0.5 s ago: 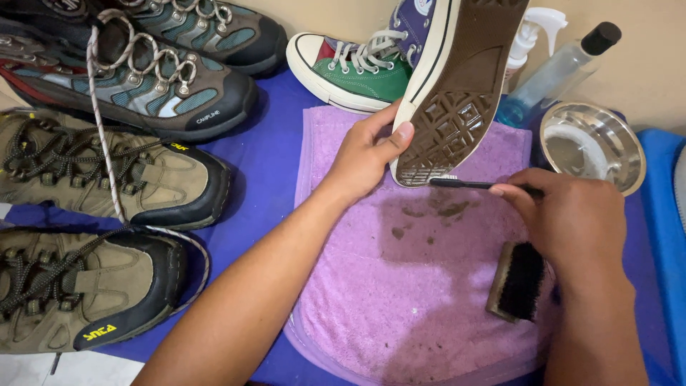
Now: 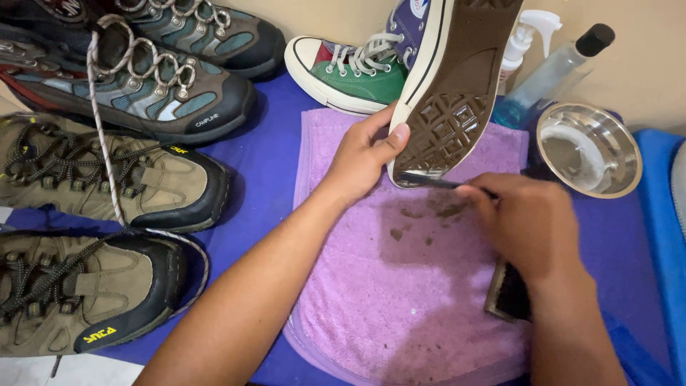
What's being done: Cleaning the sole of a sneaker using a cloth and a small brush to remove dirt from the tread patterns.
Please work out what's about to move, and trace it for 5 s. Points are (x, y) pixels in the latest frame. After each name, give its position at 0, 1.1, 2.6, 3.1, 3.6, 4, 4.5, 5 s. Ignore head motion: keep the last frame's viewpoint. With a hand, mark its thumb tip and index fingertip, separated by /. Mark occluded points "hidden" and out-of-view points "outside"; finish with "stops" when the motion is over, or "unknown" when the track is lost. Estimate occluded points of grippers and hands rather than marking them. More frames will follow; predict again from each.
black toothbrush: (459, 187) (451, 184) (468, 177) (483, 169) (492, 154) (474, 164) (495, 159) (484, 170)
right hand: (466, 187)/(472, 190) (462, 187)/(467, 191) (484, 179)/(488, 189) (491, 176)/(492, 181) (510, 167)/(518, 166) (490, 175)/(501, 179) (511, 170)/(516, 189) (500, 175)/(509, 207)

